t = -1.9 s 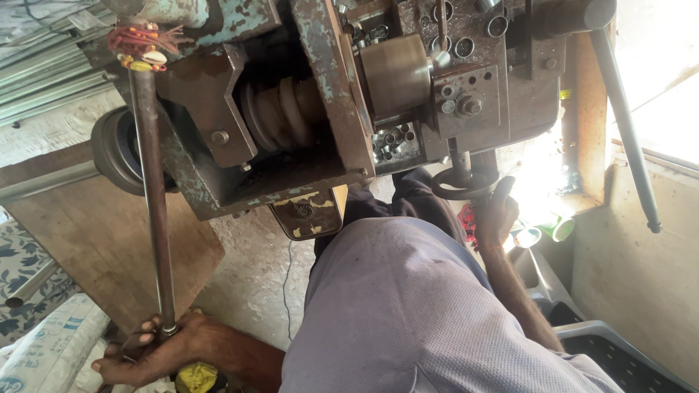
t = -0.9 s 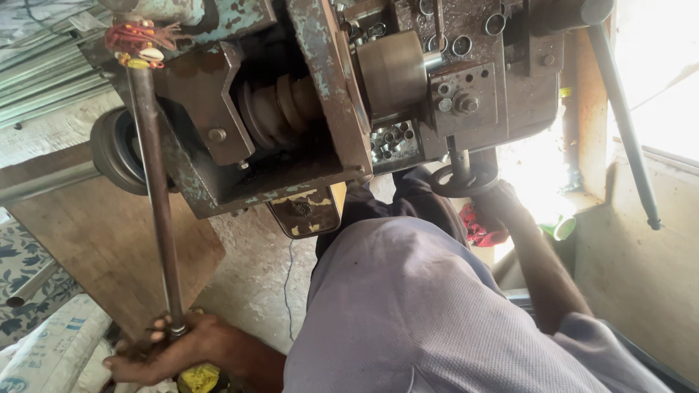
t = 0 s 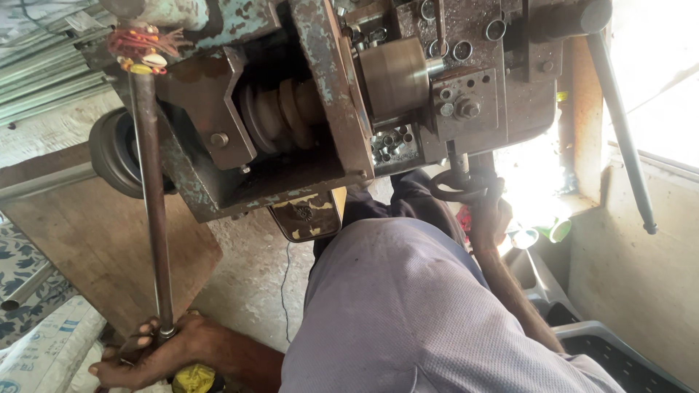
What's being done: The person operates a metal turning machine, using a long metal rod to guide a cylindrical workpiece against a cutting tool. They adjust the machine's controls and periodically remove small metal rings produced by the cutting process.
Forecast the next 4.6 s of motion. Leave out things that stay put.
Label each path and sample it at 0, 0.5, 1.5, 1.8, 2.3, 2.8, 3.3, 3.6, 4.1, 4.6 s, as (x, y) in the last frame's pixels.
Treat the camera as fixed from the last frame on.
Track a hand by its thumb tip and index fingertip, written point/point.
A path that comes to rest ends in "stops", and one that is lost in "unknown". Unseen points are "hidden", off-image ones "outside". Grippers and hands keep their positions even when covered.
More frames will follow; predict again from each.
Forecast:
right hand: (503, 181)/(471, 195) (457, 195)/(449, 204) (459, 205)/(455, 207) (441, 199)/(437, 200) (508, 178)/(475, 194) (436, 188)/(440, 186) (466, 200)/(464, 192) (446, 210)/(443, 208) (485, 186)/(462, 197) (510, 180)/(476, 198)

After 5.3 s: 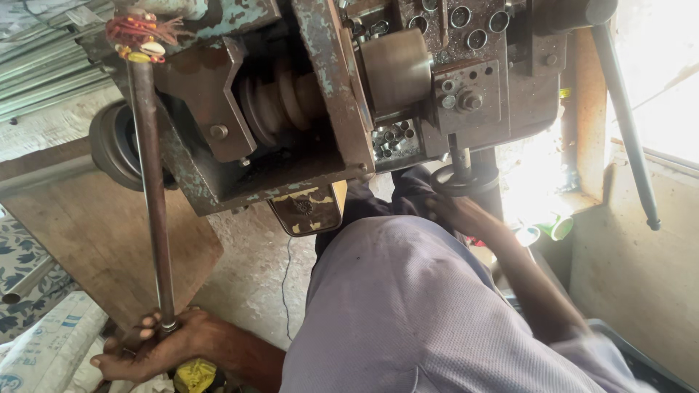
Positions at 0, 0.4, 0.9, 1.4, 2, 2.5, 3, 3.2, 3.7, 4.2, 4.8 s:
right hand: (433, 204)/(435, 200) (432, 195)/(431, 188) (466, 191)/(450, 205) (491, 179)/(494, 184) (472, 197)/(477, 198) (447, 182)/(446, 185) (439, 193)/(438, 190) (492, 184)/(466, 198) (505, 178)/(480, 196) (476, 209)/(476, 207) (444, 203)/(447, 193)

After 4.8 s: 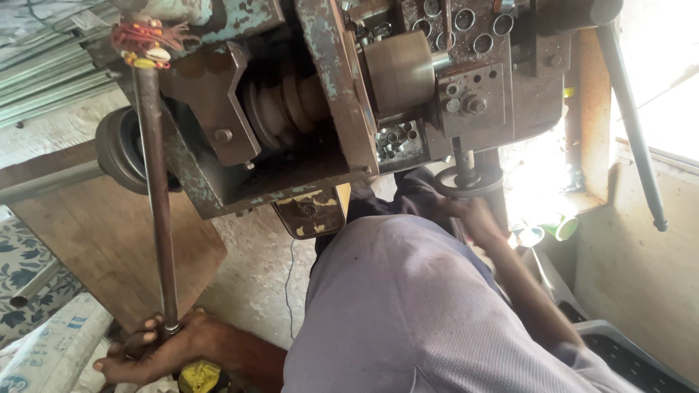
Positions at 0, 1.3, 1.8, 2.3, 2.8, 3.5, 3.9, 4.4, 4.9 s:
long steel lever with tied charm: (159, 196) (153, 195) (148, 195) (155, 200) (155, 199) (152, 196) (148, 196) (144, 198) (140, 195)
left hand: (95, 367)/(131, 344) (94, 363)/(131, 346) (92, 363)/(121, 341) (93, 367)/(126, 349) (95, 367)/(123, 348) (91, 365)/(114, 347) (92, 368)/(110, 346) (93, 367)/(123, 352) (85, 368)/(116, 345)
right hand: (446, 203)/(450, 192) (452, 186)/(452, 195) (432, 204)/(429, 191) (445, 190)/(442, 183) (484, 182)/(463, 199) (492, 180)/(469, 191) (481, 180)/(456, 205) (485, 176)/(459, 203) (472, 180)/(466, 193)

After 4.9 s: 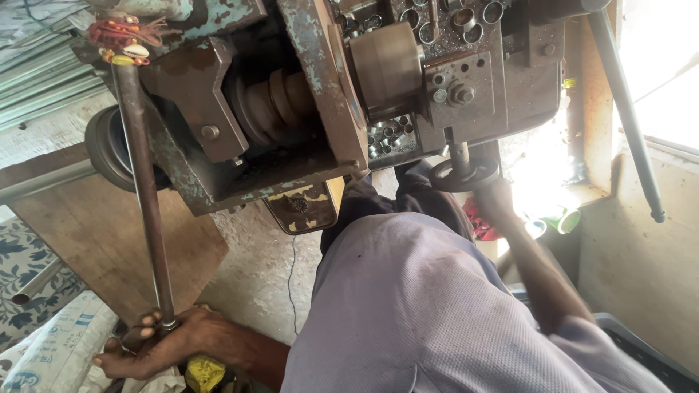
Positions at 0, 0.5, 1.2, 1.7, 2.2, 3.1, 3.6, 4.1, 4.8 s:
left hand: (96, 362)/(126, 339) (111, 361)/(137, 341) (104, 361)/(135, 340) stops
right hand: (476, 176)/(470, 189) (467, 179)/(467, 190) (480, 177)/(463, 193) (513, 167)/(479, 184) (467, 183)/(466, 181) (461, 198)/(458, 189) (498, 175)/(466, 190) (490, 184)/(498, 185) (444, 210)/(441, 189)

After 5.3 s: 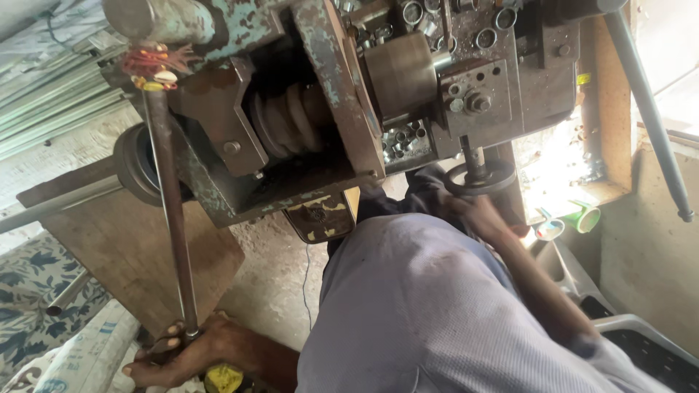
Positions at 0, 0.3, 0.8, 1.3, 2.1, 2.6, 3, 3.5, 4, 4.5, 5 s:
right hand: (455, 197)/(449, 200) (461, 187)/(461, 179) (510, 175)/(495, 193) (488, 188)/(487, 185) (490, 192)/(476, 177) (451, 184)/(452, 189) (519, 177)/(487, 190) (531, 173)/(499, 194) (497, 199)/(485, 203) (450, 192)/(433, 180) (465, 190)/(459, 197)

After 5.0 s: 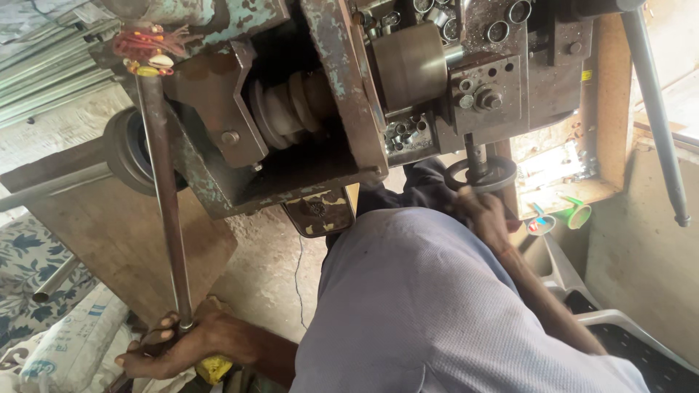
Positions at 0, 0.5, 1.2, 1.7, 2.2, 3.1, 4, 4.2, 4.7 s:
right hand: (465, 188)/(458, 195) (533, 172)/(496, 184) (485, 196)/(478, 197) (440, 195)/(437, 181) (474, 187)/(464, 196) (446, 181)/(451, 179) (476, 196)/(469, 192) (467, 182)/(464, 177) (517, 174)/(490, 187)

